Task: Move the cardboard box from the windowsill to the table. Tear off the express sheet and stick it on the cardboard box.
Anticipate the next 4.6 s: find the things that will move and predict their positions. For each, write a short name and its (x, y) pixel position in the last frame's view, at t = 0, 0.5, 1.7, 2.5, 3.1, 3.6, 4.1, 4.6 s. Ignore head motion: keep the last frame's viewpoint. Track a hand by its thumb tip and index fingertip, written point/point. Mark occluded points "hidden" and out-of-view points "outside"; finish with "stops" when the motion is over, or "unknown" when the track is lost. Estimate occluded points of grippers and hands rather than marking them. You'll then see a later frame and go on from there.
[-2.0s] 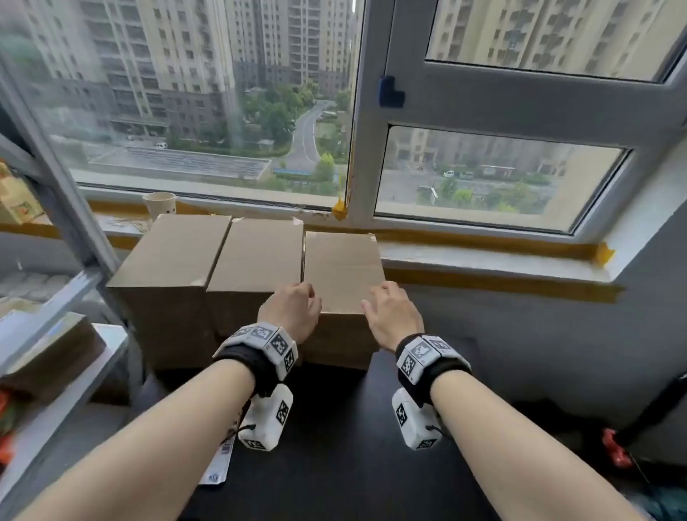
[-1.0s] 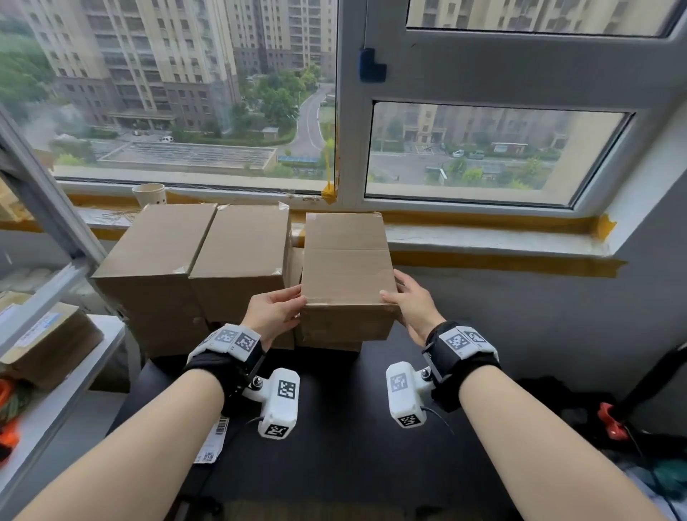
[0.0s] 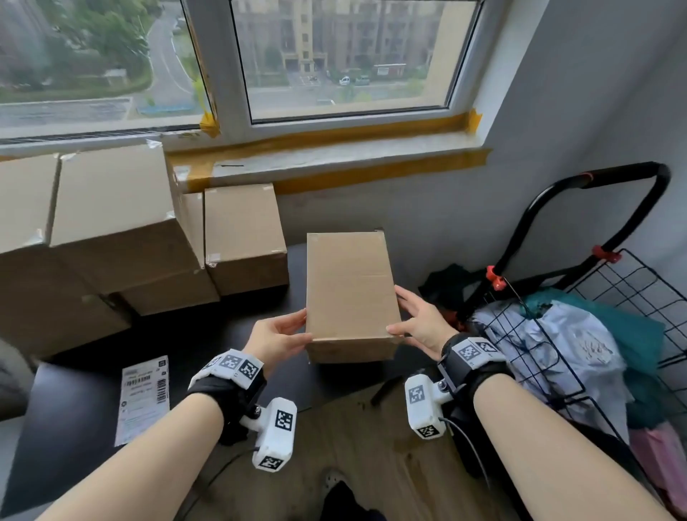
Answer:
brown cardboard box: (350, 292) (335, 287) (344, 286) stops
white shipping label: (143, 399) (143, 399) (143, 399) (143, 399) (133, 386) (151, 368) (167, 339) (166, 320)
left hand: (312, 338)/(307, 313) (299, 331)/(295, 308) (99, 430)/(105, 413) (121, 496)/(128, 452) (114, 427)/(114, 425) (115, 360)/(124, 360) (139, 322)/(140, 323) (136, 312)/(141, 310)
right hand: (388, 330)/(390, 287) (371, 324)/(373, 284) (171, 385)/(169, 368) (145, 431)/(141, 408) (147, 411)/(146, 404) (163, 355)/(162, 356) (185, 316)/(181, 320) (188, 301)/(184, 303)

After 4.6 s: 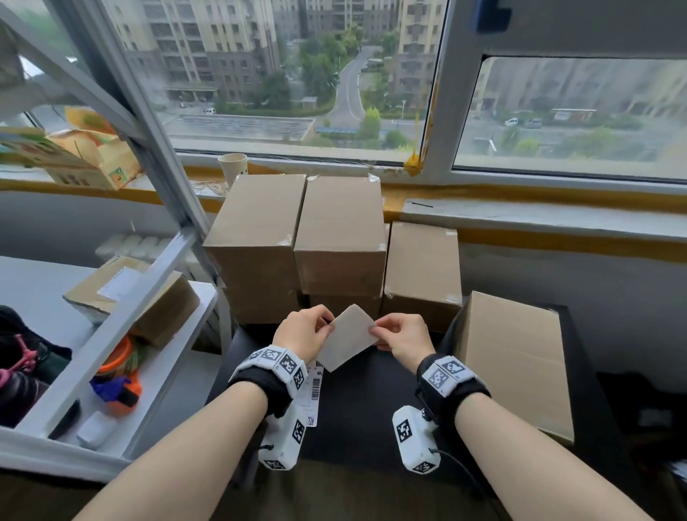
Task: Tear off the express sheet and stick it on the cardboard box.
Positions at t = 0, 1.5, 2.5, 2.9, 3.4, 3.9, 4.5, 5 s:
white shipping label: (347, 337) (323, 363) (333, 326) (325, 334) (348, 358) (354, 353) (378, 344) (390, 344)
translucent label backing paper: hidden hidden hidden hidden hidden hidden (348, 360) (334, 375)
left hand: (332, 323)/(334, 322) (312, 354)/(303, 367) (316, 339)/(320, 344) (329, 335)/(333, 344) (343, 330)/(344, 341) (344, 341)/(345, 346) (323, 370)/(325, 370) (299, 390)/(302, 389)
right hand: (371, 328)/(370, 330) (323, 370)/(334, 370) (360, 349)/(342, 339) (328, 348)/(330, 341) (343, 341)/(341, 336) (359, 334)/(356, 338) (400, 326)/(399, 330) (414, 322)/(414, 327)

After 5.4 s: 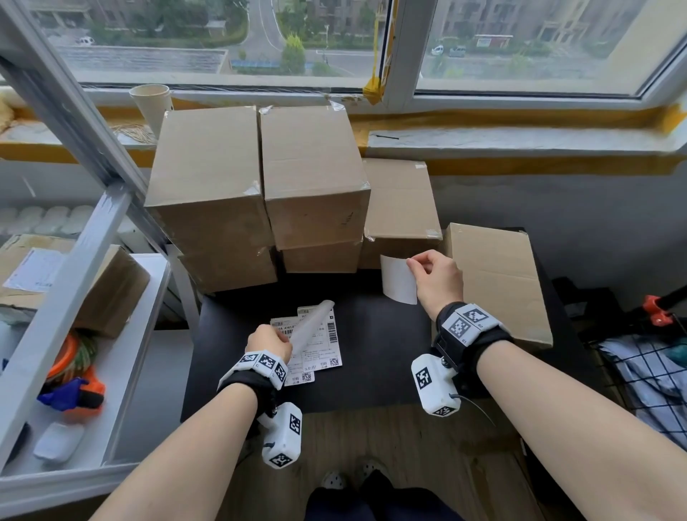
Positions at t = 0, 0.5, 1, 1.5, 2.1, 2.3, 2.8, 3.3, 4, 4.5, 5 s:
white shipping label: (399, 279) (408, 269) (485, 263) (561, 266) (551, 245) (528, 250) (505, 273) (504, 278) stops
left hand: (284, 343)/(290, 344) (308, 311)/(304, 317) (466, 238)/(446, 251) (550, 233)/(536, 251) (512, 248)/(515, 250) (500, 255)/(497, 257) (480, 292)/(479, 282) (480, 290)/(463, 274) (481, 285)/(470, 272) (489, 308)/(478, 246) (491, 312)/(476, 244)
right hand: (411, 258)/(409, 264) (424, 247)/(421, 253) (504, 243)/(501, 244) (565, 251)/(565, 247) (543, 262)/(550, 262) (536, 267)/(539, 271) (511, 286)/(510, 292) (511, 290)/(526, 283) (511, 287)/(523, 283) (491, 275)/(487, 250) (494, 273)/(497, 246)

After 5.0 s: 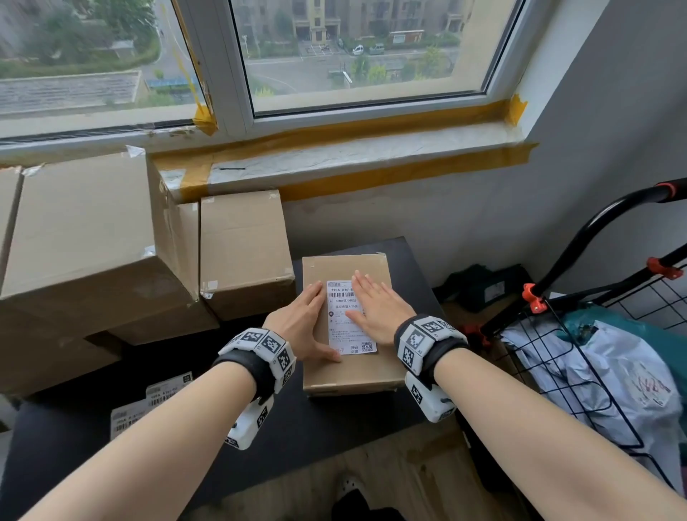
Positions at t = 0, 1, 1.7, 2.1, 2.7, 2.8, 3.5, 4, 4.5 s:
brown cardboard box: (350, 322) (350, 322) (350, 322) (350, 322) (350, 322) (350, 322) (353, 320) (378, 265) (378, 249)
white shipping label: (348, 317) (348, 317) (348, 317) (348, 317) (348, 317) (348, 317) (352, 317) (386, 252) (384, 233)
left hand: (343, 357)/(326, 279) (332, 375)/(317, 293) (333, 374)/(357, 335) (327, 374)/(345, 290) (339, 367)/(334, 289) (346, 354)/(334, 288) (321, 348)/(309, 312) (358, 303)/(345, 261) (361, 281)/(350, 244)
right hand: (348, 308)/(353, 275) (342, 378)/(333, 342) (367, 353)/(366, 321) (367, 314)/(363, 287) (337, 339)/(347, 289) (341, 345)/(352, 294) (394, 361)/(397, 321) (422, 287)/(425, 260) (421, 262)/(420, 239)

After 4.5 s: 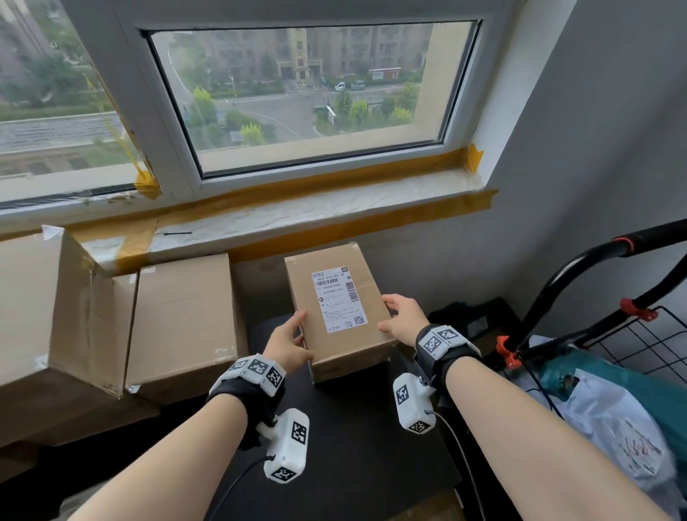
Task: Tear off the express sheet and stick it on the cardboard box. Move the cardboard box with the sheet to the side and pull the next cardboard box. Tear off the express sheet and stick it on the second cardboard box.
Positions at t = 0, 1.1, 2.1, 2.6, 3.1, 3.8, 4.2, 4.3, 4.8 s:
brown cardboard box: (185, 324) (185, 324) (201, 332) (230, 374) (232, 419) (240, 412) stops
left hand: (314, 356)/(304, 312) (139, 421)/(137, 409) (147, 392)/(146, 391) (168, 449)/(165, 402) (162, 513)/(161, 455) outside outside outside outside
right hand: (380, 328)/(379, 300) (228, 380)/(242, 367) (231, 362)/(253, 320) (256, 424)/(275, 364) (259, 481)/(283, 414) outside/(82, 517) outside outside outside/(87, 516)

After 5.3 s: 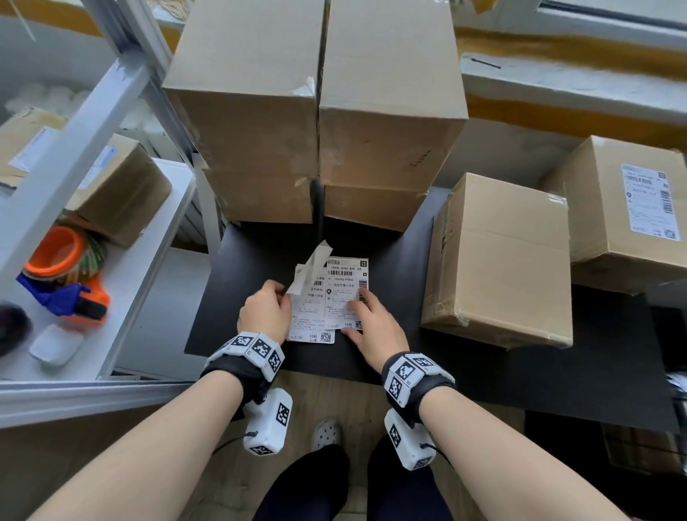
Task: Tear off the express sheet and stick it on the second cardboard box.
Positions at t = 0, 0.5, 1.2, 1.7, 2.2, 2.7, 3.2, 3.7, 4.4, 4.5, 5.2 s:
white shipping label: (346, 291) (356, 268) (375, 264) (365, 262) (376, 306) (375, 309) (376, 280) (400, 254) (402, 253) (393, 257) (382, 244)
translucent label backing paper: hidden hidden hidden hidden hidden hidden (348, 293) (330, 290) (335, 264) hidden hidden
left hand: (286, 292)/(282, 286) (300, 298)/(310, 281) (371, 246)/(376, 265) (360, 268)/(371, 276) (380, 270)/(380, 286) (375, 276)/(374, 288) (316, 304)/(318, 312) (293, 316)/(298, 318) (340, 273)/(341, 284) (359, 256)/(359, 270) (354, 266)/(357, 270)
right hand: (344, 328)/(350, 303) (372, 287)/(371, 288) (382, 270)/(367, 254) (366, 292)/(359, 264) (379, 282)/(373, 273) (370, 284)/(368, 281) (397, 256)/(395, 265) (438, 228)/(434, 233) (419, 234)/(413, 240) (410, 241)/(404, 247) (364, 284)/(373, 268)

